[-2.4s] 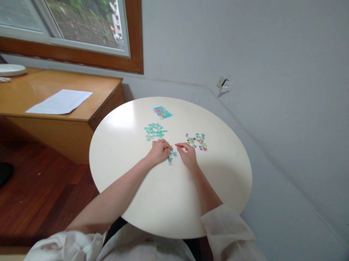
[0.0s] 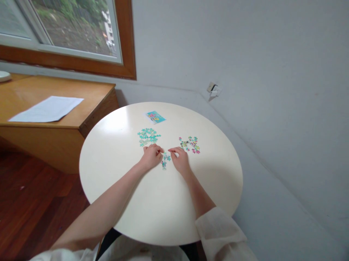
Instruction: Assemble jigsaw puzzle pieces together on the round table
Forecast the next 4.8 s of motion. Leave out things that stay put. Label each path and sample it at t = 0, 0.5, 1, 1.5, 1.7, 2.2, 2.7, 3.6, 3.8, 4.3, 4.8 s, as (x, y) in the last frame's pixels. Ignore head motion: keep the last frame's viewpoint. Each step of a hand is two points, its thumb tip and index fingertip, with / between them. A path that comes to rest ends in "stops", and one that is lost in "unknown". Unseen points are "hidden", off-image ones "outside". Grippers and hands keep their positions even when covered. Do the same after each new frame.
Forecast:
right hand: (173, 152)/(167, 152) (174, 152)/(168, 152) (174, 152)/(169, 152) (174, 152)/(168, 152) (174, 152)/(168, 152) (173, 153)/(167, 153) (171, 154)/(166, 153) (184, 151)/(180, 147) (182, 152)/(180, 146) (183, 152)/(180, 148) (183, 151)/(183, 148)

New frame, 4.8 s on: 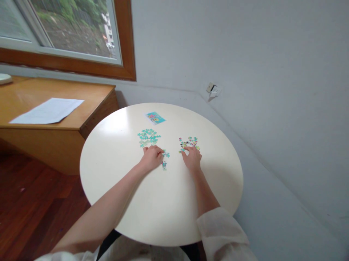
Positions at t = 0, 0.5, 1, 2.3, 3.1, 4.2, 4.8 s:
teal jigsaw piece: hidden (185, 148) (179, 146) (168, 151) stops
right hand: (183, 151)/(183, 149) (184, 151)/(183, 150) (179, 146)/(179, 144) (171, 150)/(168, 148) (169, 150)/(169, 150) (170, 151)/(170, 153) (171, 151)/(171, 155)

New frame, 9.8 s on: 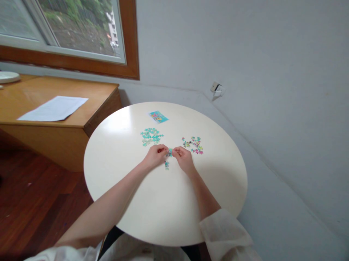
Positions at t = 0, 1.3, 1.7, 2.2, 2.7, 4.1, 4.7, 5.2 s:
left hand: (168, 151)/(169, 154) (168, 149)/(167, 153) (168, 149)/(166, 153) (168, 150)/(168, 154) (168, 150)/(168, 154) (165, 150)/(166, 153) (161, 152)/(168, 153) (162, 154)/(170, 154)

